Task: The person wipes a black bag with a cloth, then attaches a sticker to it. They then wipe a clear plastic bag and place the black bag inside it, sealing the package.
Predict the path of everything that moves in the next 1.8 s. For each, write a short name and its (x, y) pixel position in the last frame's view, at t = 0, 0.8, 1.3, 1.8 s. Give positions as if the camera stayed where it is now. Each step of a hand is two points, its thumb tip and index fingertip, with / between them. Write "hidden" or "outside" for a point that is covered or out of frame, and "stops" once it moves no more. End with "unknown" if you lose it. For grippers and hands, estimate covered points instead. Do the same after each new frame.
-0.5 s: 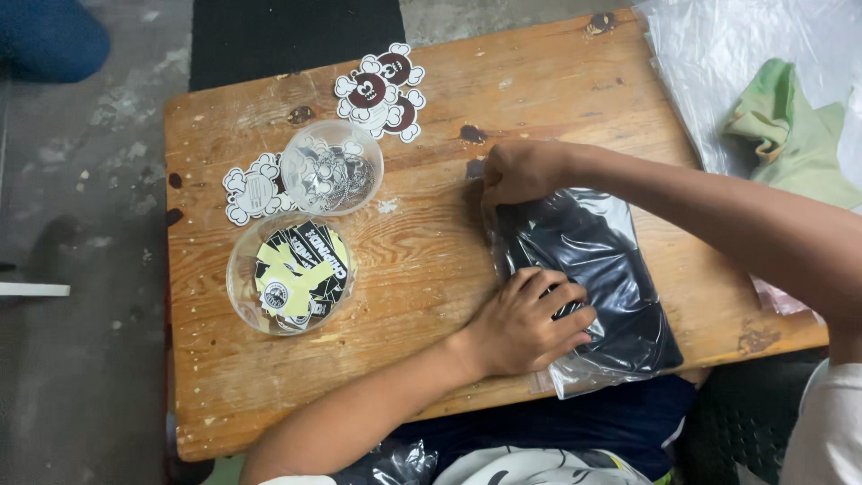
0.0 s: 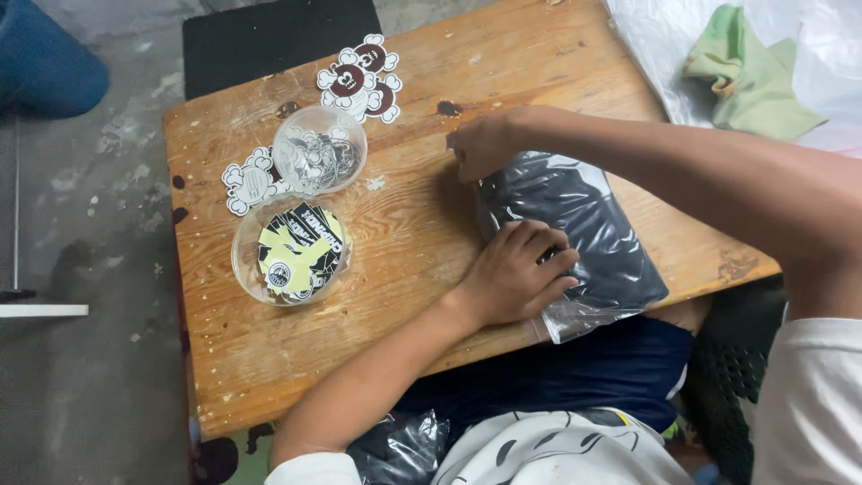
black garment in clear plastic bag: (570, 242) (583, 256) (613, 238) outside
left hand: (574, 281)/(573, 258) (557, 272)/(559, 261) (519, 234)/(478, 205) outside
right hand: (463, 170)/(473, 168) (466, 174)/(482, 154) (675, 207)/(663, 176) (454, 397)/(458, 377)

